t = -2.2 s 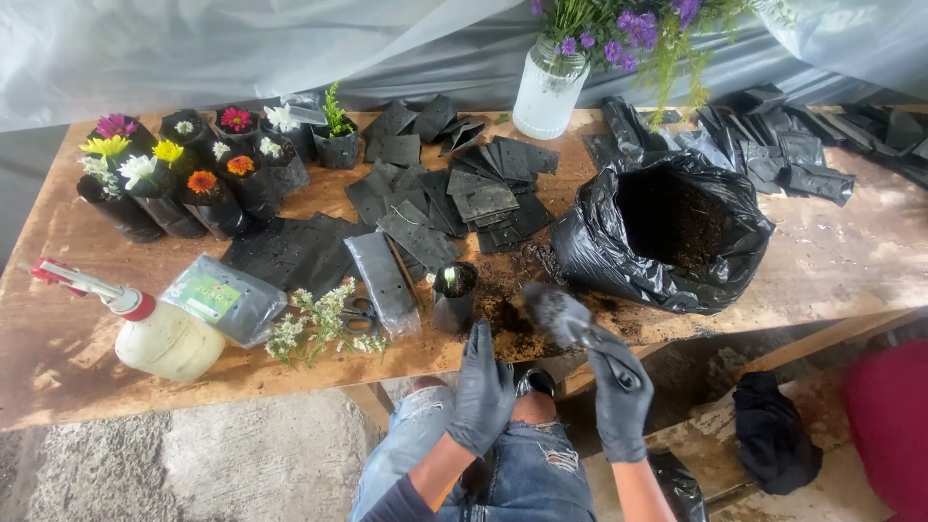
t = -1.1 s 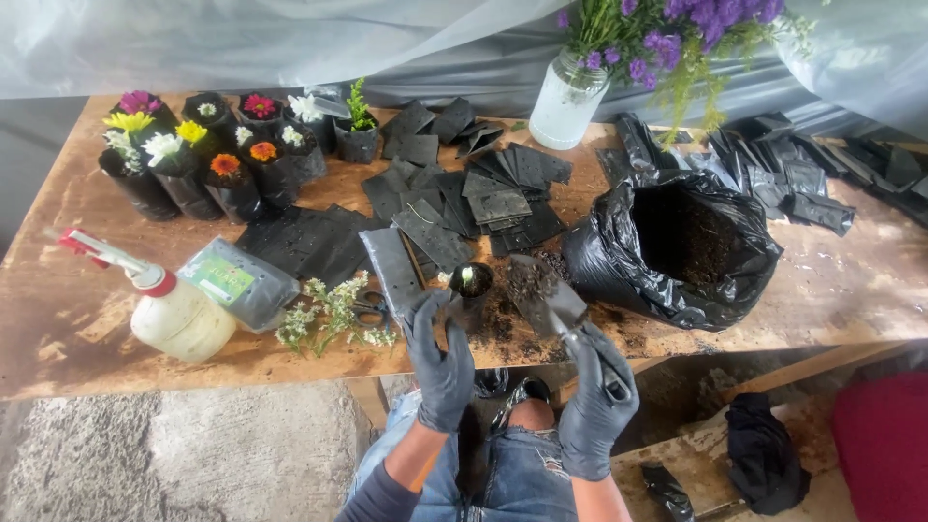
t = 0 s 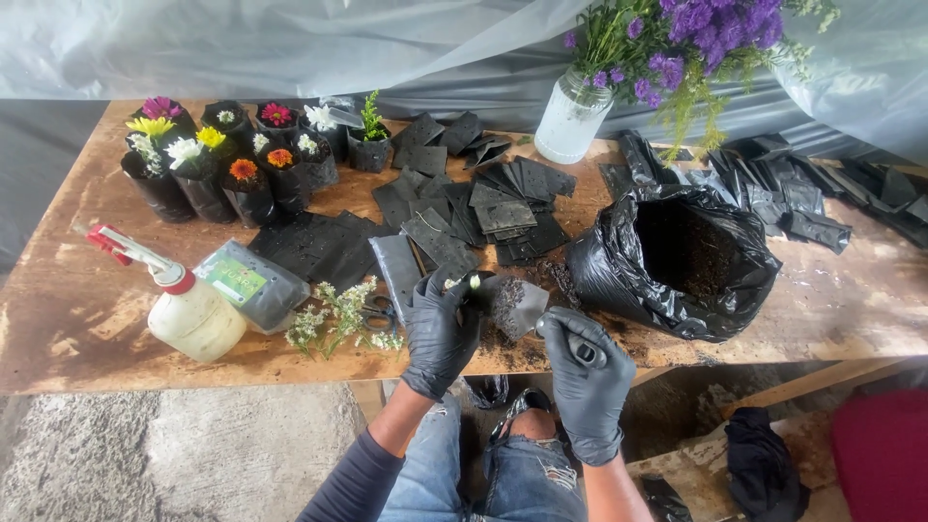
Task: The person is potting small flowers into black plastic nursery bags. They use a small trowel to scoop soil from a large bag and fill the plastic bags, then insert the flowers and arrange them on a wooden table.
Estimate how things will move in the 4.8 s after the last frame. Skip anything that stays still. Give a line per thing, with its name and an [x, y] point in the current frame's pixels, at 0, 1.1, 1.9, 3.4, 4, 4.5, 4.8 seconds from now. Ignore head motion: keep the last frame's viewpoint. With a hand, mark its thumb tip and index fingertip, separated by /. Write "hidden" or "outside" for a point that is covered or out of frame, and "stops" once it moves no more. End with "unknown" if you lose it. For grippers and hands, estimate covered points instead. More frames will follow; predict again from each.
small garden trowel: [534, 316] [554, 333] [528, 359] [530, 308] [547, 306] [558, 309] [579, 305]
black nursery bag with a small white flower: [477, 293] [474, 304] [474, 304] [477, 298] [477, 313] [479, 311] [486, 306]
left hand: [470, 302]/[475, 279] [498, 362]/[501, 331] [477, 378]/[488, 337] [486, 325]/[444, 268] [486, 327]/[482, 280] [488, 339]/[475, 275] [489, 335]/[464, 272]
right hand: [547, 329]/[555, 315] [574, 353]/[577, 338] [525, 387]/[531, 381] [536, 338]/[539, 322] [569, 310]/[565, 305] [583, 315]/[584, 309] [612, 314]/[618, 307]

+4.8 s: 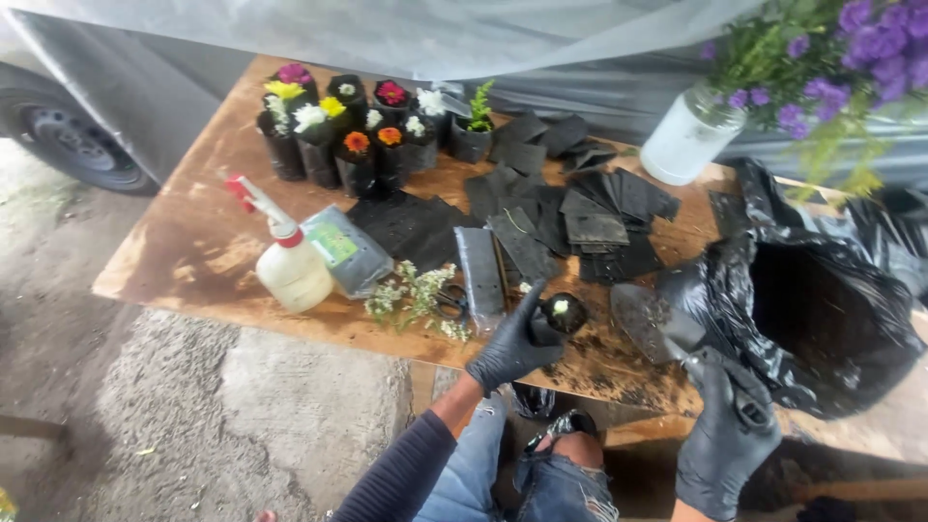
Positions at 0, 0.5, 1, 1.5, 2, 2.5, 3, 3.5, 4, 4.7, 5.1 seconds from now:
small garden trowel: [671, 344] [620, 374] [623, 364] stops
black nursery bag with a small white flower: [558, 319] [556, 317] [561, 314] [561, 316] [565, 316] [561, 313] [564, 314] [573, 316] [552, 214] [427, 145] [430, 146]
left hand: [558, 349]/[545, 280] [546, 290]/[547, 302] [549, 294]/[556, 293] [554, 311]/[550, 296] [543, 284]/[573, 302] [543, 279]/[550, 309] [546, 280]/[570, 301] [566, 351]/[544, 293] [546, 206]/[526, 202] [427, 179]/[416, 177] [428, 196]/[406, 176]
right hand: [706, 361]/[716, 355] [675, 403]/[690, 404] [669, 428]/[706, 419] [625, 418]/[649, 401] [548, 350]/[587, 311] [533, 337]/[560, 307] [535, 340]/[563, 312] [542, 340]/[561, 317] [518, 232]/[537, 222] [421, 169]/[433, 153] [423, 168]/[439, 148]

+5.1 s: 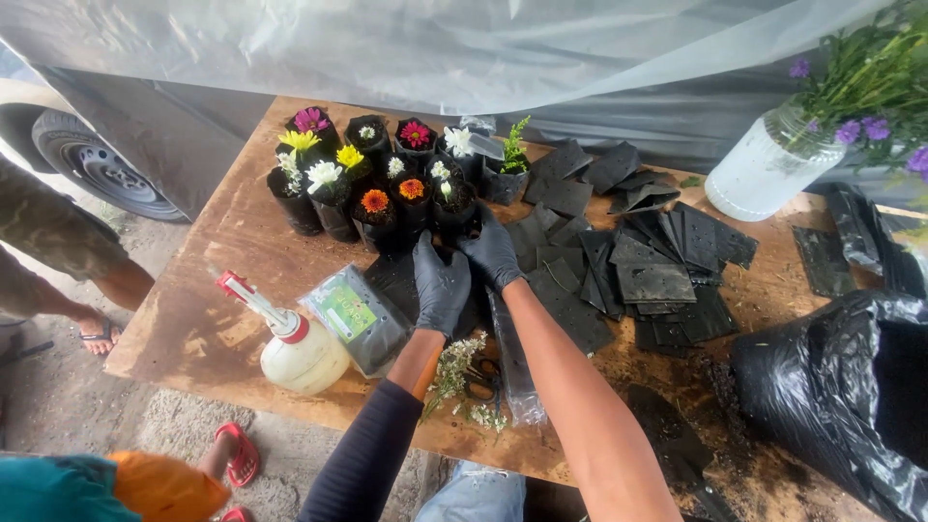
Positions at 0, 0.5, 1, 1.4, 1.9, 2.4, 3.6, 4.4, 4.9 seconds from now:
small garden trowel: [687, 468] [687, 468] [687, 468] [687, 468] [727, 518] outside outside [777, 514] [819, 496]
black nursery bag with a small white flower: [455, 209] [471, 222] stops
left hand: [455, 255]/[430, 232] [493, 290]/[460, 254] [642, 406]/[635, 371] [670, 422]/[654, 390] [694, 452]/[684, 430] [694, 457]/[679, 428] [679, 442]/[663, 406] [672, 450]/[684, 418] [673, 452]/[679, 417]
right hand: [448, 229]/[467, 203] [489, 256]/[518, 214] outside outside outside outside outside outside outside

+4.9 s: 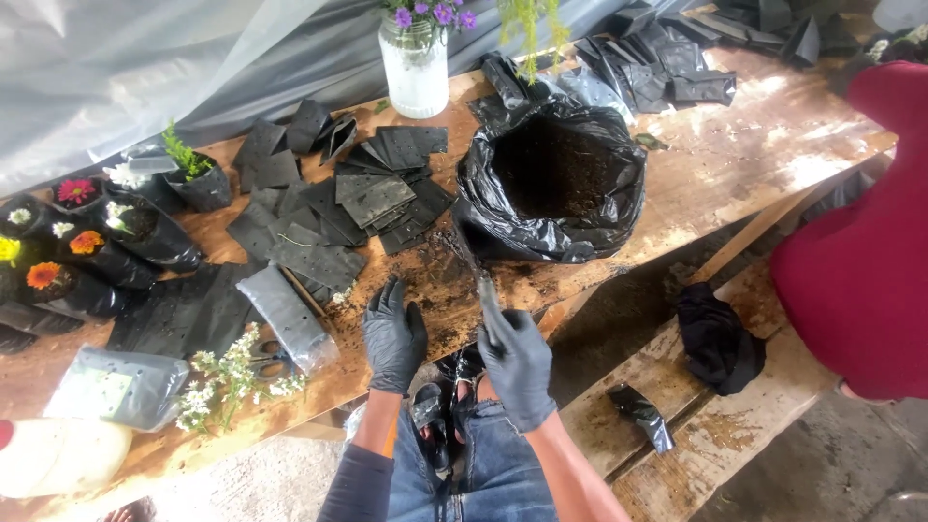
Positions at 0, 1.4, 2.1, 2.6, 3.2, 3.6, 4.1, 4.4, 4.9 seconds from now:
small garden trowel: [477, 270] [532, 294] [506, 300] [504, 298] [529, 287] [512, 278] [479, 258] [483, 268] [479, 294]
left hand: [412, 306]/[402, 279] [412, 304]/[405, 273] [413, 306]/[405, 277] [417, 291]/[412, 262] [483, 236]/[468, 210] [466, 225]/[469, 223] [417, 266]/[425, 242] [379, 297]/[360, 264] [415, 311]/[406, 265]
right hand: [480, 330]/[490, 295] [559, 338]/[560, 310] [505, 338]/[507, 305] [516, 343]/[519, 311] [545, 329]/[548, 298] [521, 326]/[530, 296] [487, 294]/[488, 267] [486, 308]/[493, 288] [485, 325]/[490, 302]

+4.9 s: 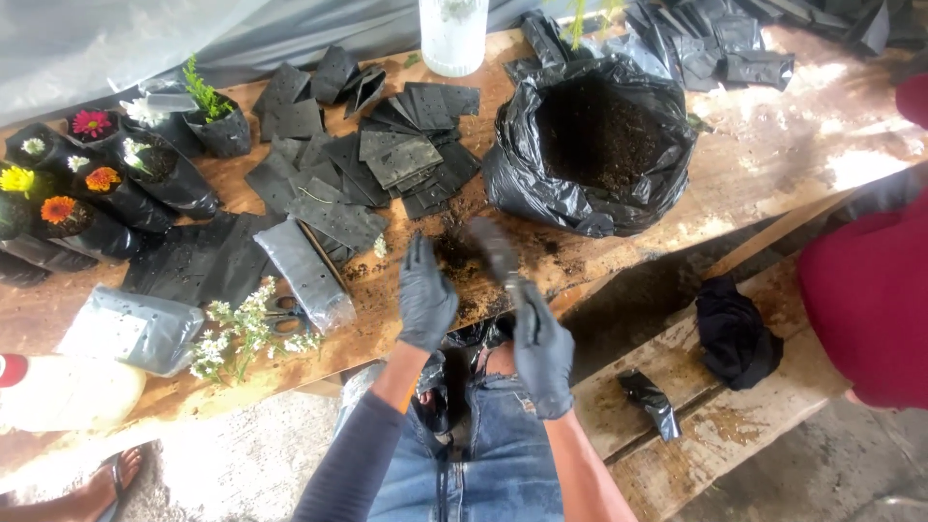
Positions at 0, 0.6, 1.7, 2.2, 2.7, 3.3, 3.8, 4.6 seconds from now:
small garden trowel: [506, 273] [585, 297] [484, 273] [496, 278] stops
small white flower sprig: [380, 248] [380, 248] [380, 248] [380, 248] [374, 244] [374, 277] [365, 275] [382, 275]
left hand: [436, 285]/[431, 236] [439, 274]/[426, 238] [443, 280]/[425, 239] [429, 280]/[420, 241] [387, 252]/[374, 261] [362, 283]/[361, 282] [348, 280]/[350, 280] [192, 327]/[204, 356]
right hand: [511, 306]/[517, 282] [608, 334]/[604, 320] [493, 308]/[497, 290] [497, 320]/[522, 294] [476, 393]/[496, 355] [447, 430]/[441, 407] [436, 450]/[429, 433] [425, 478]/[417, 475]

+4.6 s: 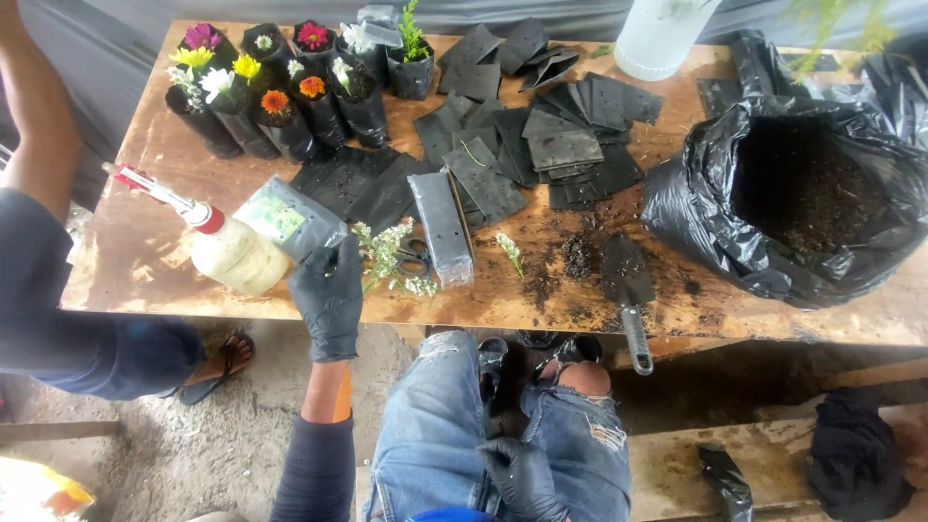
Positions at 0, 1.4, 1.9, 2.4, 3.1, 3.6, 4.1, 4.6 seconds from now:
left hand: [353, 238]/[353, 266] [431, 289]/[445, 280] [449, 272]/[449, 271] [439, 257]/[436, 254] [437, 263]/[437, 258] [452, 276]/[449, 269] [442, 266]/[461, 241] [446, 260]/[460, 227]
right hand: [484, 452]/[477, 446] [486, 457]/[478, 449] [485, 459]/[476, 452] [485, 458]/[477, 451] [479, 379]/[472, 362] [466, 298]/[463, 263] [477, 300]/[479, 275] [490, 271]/[485, 260]

